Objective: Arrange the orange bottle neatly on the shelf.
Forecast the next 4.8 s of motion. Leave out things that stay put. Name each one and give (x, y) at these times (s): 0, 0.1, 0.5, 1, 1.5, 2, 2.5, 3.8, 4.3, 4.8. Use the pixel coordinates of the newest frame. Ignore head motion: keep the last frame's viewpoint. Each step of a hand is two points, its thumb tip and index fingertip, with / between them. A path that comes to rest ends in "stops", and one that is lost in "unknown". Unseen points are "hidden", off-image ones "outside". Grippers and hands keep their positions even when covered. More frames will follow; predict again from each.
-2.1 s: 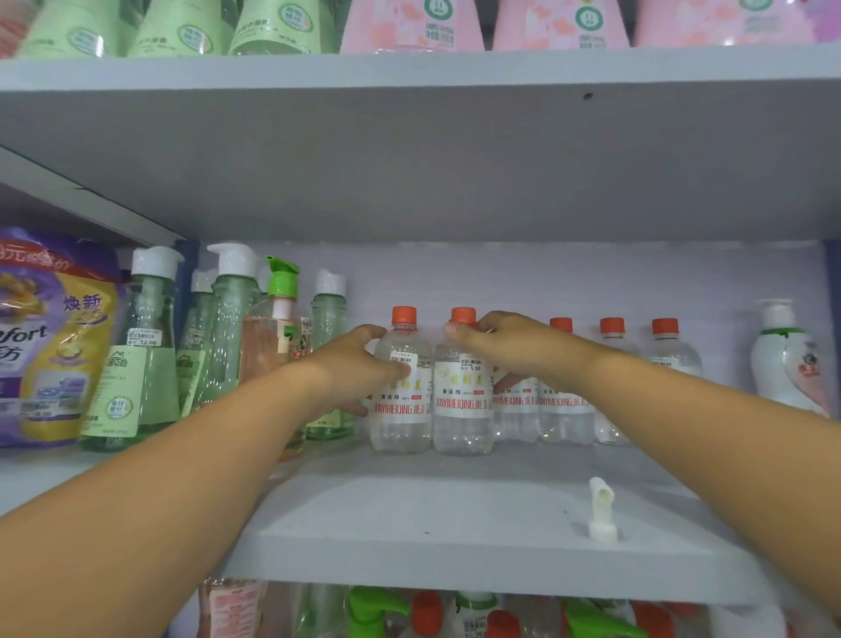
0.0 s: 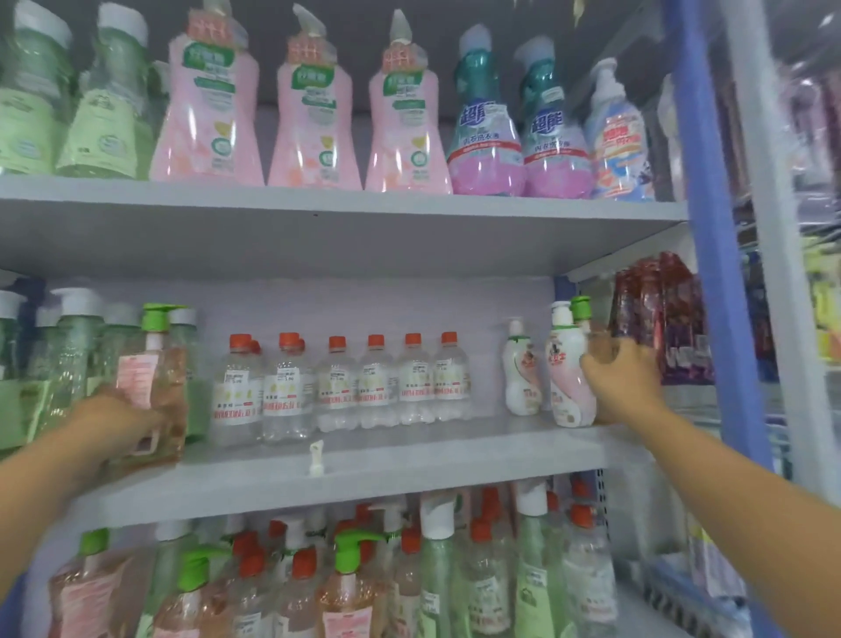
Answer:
orange soap bottle with green pump: hidden (151, 390) (293, 386) (348, 380) (254, 372) outside outside outside stops
orange soap bottle with green pump: (594, 358) (593, 356) (558, 366) (482, 371) (413, 354) outside outside outside outside outside
right hand: (582, 362)/(605, 355) (570, 376)/(599, 367) (547, 371)/(570, 364) (460, 390)/(477, 380) (387, 351)/(403, 348) outside outside outside/(280, 636) unknown

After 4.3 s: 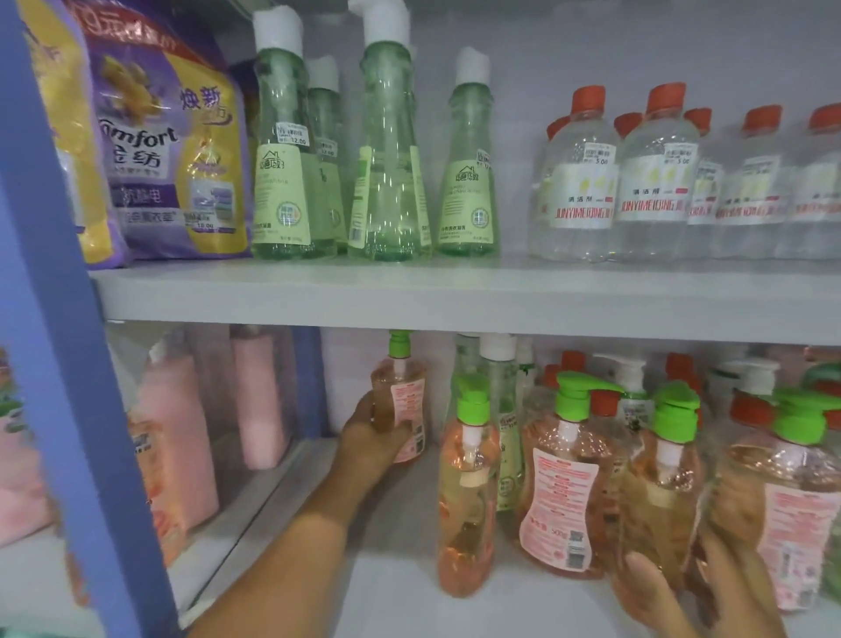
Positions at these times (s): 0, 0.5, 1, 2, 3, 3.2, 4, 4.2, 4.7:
orange soap bottle with green pump: (467, 500) (467, 500) (415, 443) (398, 389) (404, 391) (406, 384) (388, 391) stops
orange soap bottle with green pump: (389, 407) (380, 403) (352, 390) (345, 384) (348, 387) (350, 382) (340, 382) stops
orange soap bottle with green pump: (46, 462) (46, 462) (46, 462) (46, 462) (46, 462) (46, 462) (46, 462) (26, 464) (81, 441)
orange soap bottle with green pump: (147, 500) (147, 500) (147, 500) (147, 500) (147, 500) (147, 500) (147, 500) (124, 496) (163, 488)

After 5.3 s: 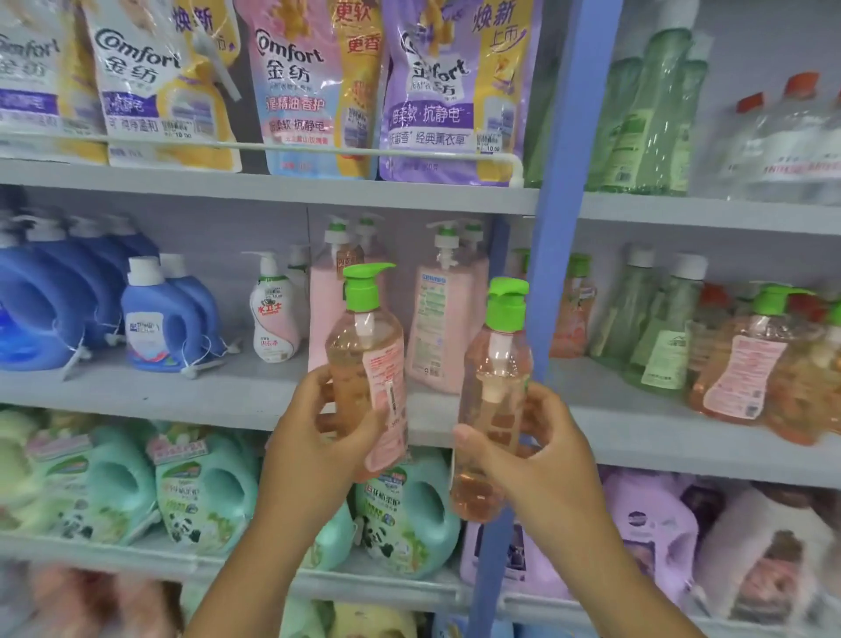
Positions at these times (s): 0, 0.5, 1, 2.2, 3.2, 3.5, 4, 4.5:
orange soap bottle with green pump: (808, 385) (808, 385) (808, 385) (808, 385) (808, 385) (808, 385) (808, 385) (742, 378)
orange soap bottle with green pump: (367, 381) (627, 398) (581, 347) (544, 313) (536, 312) stops
orange soap bottle with green pump: (490, 410) (665, 391) (618, 351) (591, 322) (586, 316) (581, 315) (612, 308) (612, 308)
orange soap bottle with green pump: (744, 364) (744, 364) (744, 364) (744, 364) (744, 364) (744, 364) (732, 359) (667, 368)
left hand: (382, 407)/(361, 376) (644, 432)/(623, 395) (586, 366)/(574, 339) (568, 336)/(540, 320) (550, 329)/(525, 308) (552, 324)/(528, 309) (792, 380)/(726, 328) (704, 397)/(673, 358)
right hand: (455, 434)/(497, 388) (669, 401)/(706, 370) (614, 358)/(653, 338) (586, 332)/(604, 311) (575, 340)/(589, 327) (571, 346)/(587, 329) outside (752, 393)/(766, 368)

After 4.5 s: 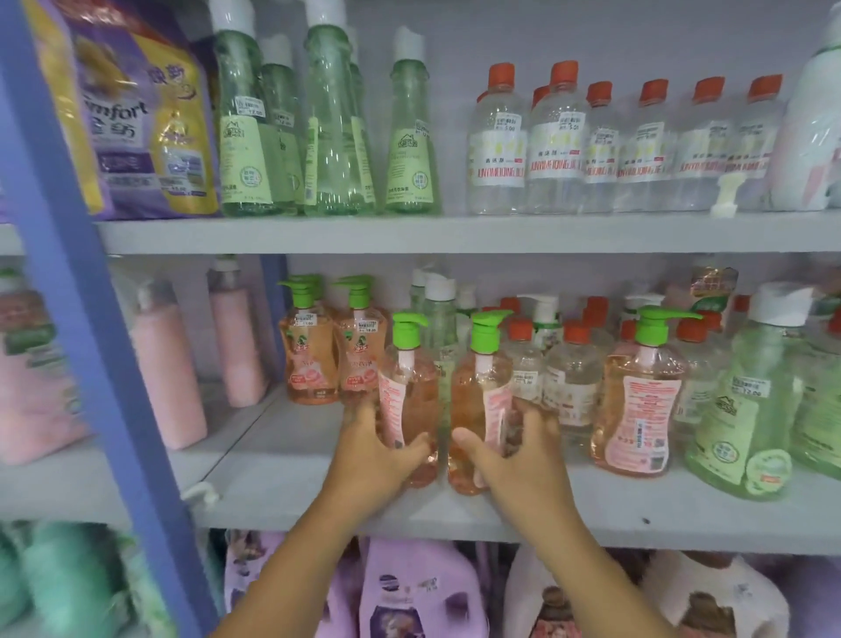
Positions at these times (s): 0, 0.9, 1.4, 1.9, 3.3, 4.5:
orange soap bottle with green pump: (478, 413) (369, 396) (369, 396) (369, 396) (369, 396) (342, 362)
orange soap bottle with green pump: (407, 405) (322, 398) (318, 403) (288, 378) (294, 360) (282, 324)
orange soap bottle with green pump: (640, 404) (640, 404) (427, 416) (371, 393) (365, 393) (302, 389)
left hand: (425, 440)/(395, 395) (340, 421)/(319, 389) (341, 426)/(313, 386) (322, 391)/(258, 382) (295, 380)/(280, 385) (316, 408)/(269, 374)
right hand: (455, 436)/(503, 399) (607, 405)/(684, 391) (388, 438)/(417, 419) (330, 407)/(380, 387) (330, 417)/(357, 387) (335, 381)/(369, 360)

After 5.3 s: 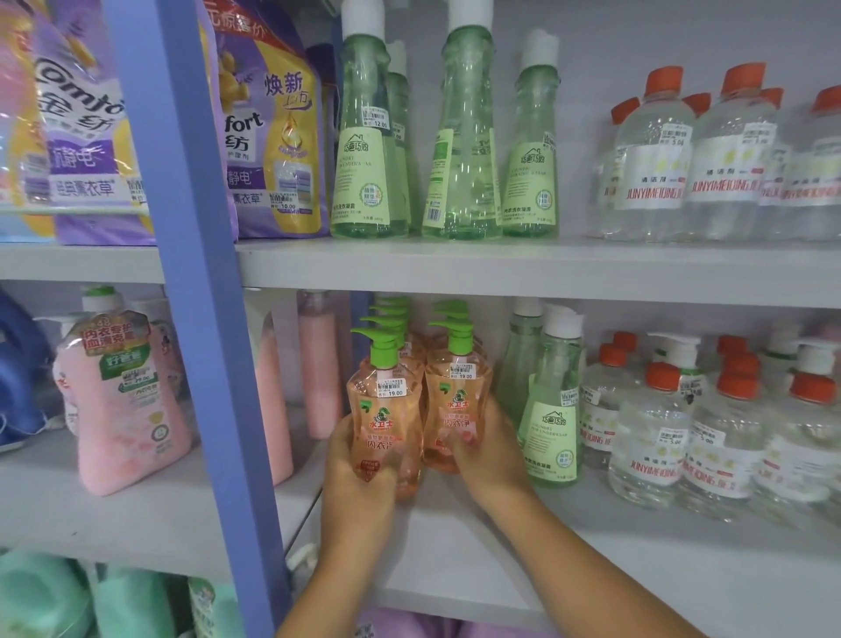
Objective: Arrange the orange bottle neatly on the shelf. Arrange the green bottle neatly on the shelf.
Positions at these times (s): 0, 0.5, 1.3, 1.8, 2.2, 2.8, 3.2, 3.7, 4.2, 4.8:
orange soap bottle with green pump: (456, 401) (458, 382) stops
green bottle with white pump: (553, 401) (553, 401) (488, 453) (466, 447) (469, 453) (470, 546) outside (424, 113) (424, 124) (642, 123)
green bottle with white pump: (520, 366) (520, 366) (539, 376) (522, 381) (600, 472) (691, 568) hidden (652, 104) (603, 124) (802, 111)
left hand: (398, 448)/(367, 412) (460, 472)/(441, 442) (527, 489)/(493, 433) (495, 479)/(469, 430) (499, 490)/(476, 443) (520, 588)/(490, 534) unknown
right hand: (442, 431)/(465, 389) (552, 401)/(576, 378) (547, 359)/(557, 357) (512, 355)/(521, 357) (602, 447)/(611, 411) (663, 570)/(655, 512) unknown

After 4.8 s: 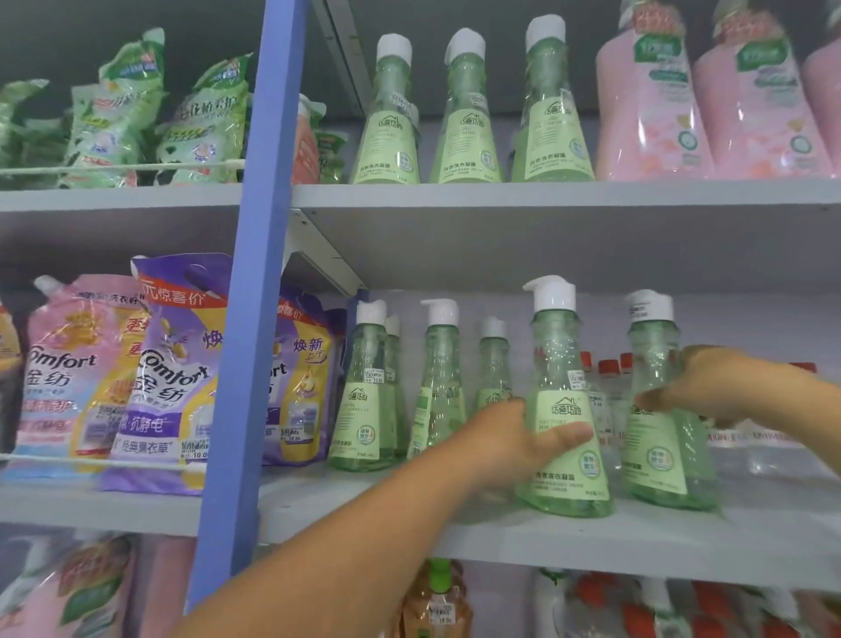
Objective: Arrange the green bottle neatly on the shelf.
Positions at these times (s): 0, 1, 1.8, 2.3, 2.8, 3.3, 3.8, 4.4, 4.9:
green bottle with white pump: (562, 408) (571, 400) (571, 400) (571, 400) (571, 400) (571, 400) (561, 403) (421, 400) (423, 399)
green bottle with white pump: (662, 410) (666, 406) (666, 406) (666, 406) (666, 406) (666, 406) (681, 409) (528, 401) (512, 400)
green bottle with white pump: (365, 392) (376, 393) (376, 393) (376, 392) (378, 392) (392, 380) stops
left hand: (592, 423)/(564, 439) (389, 380)/(363, 376) (387, 381)/(360, 373) (378, 390)/(373, 390) (387, 405)/(369, 390) (418, 354)/(406, 343) (607, 414)/(542, 357) (476, 411)/(410, 352) (453, 441)/(400, 369)
right hand: (639, 403)/(664, 398) (415, 365)/(437, 362) (424, 368)/(432, 363) (423, 390)/(429, 389) (422, 382)/(428, 387) (542, 341)/(537, 326) (632, 401)/(655, 405) (506, 398)/(511, 395) (494, 424)/(501, 400)

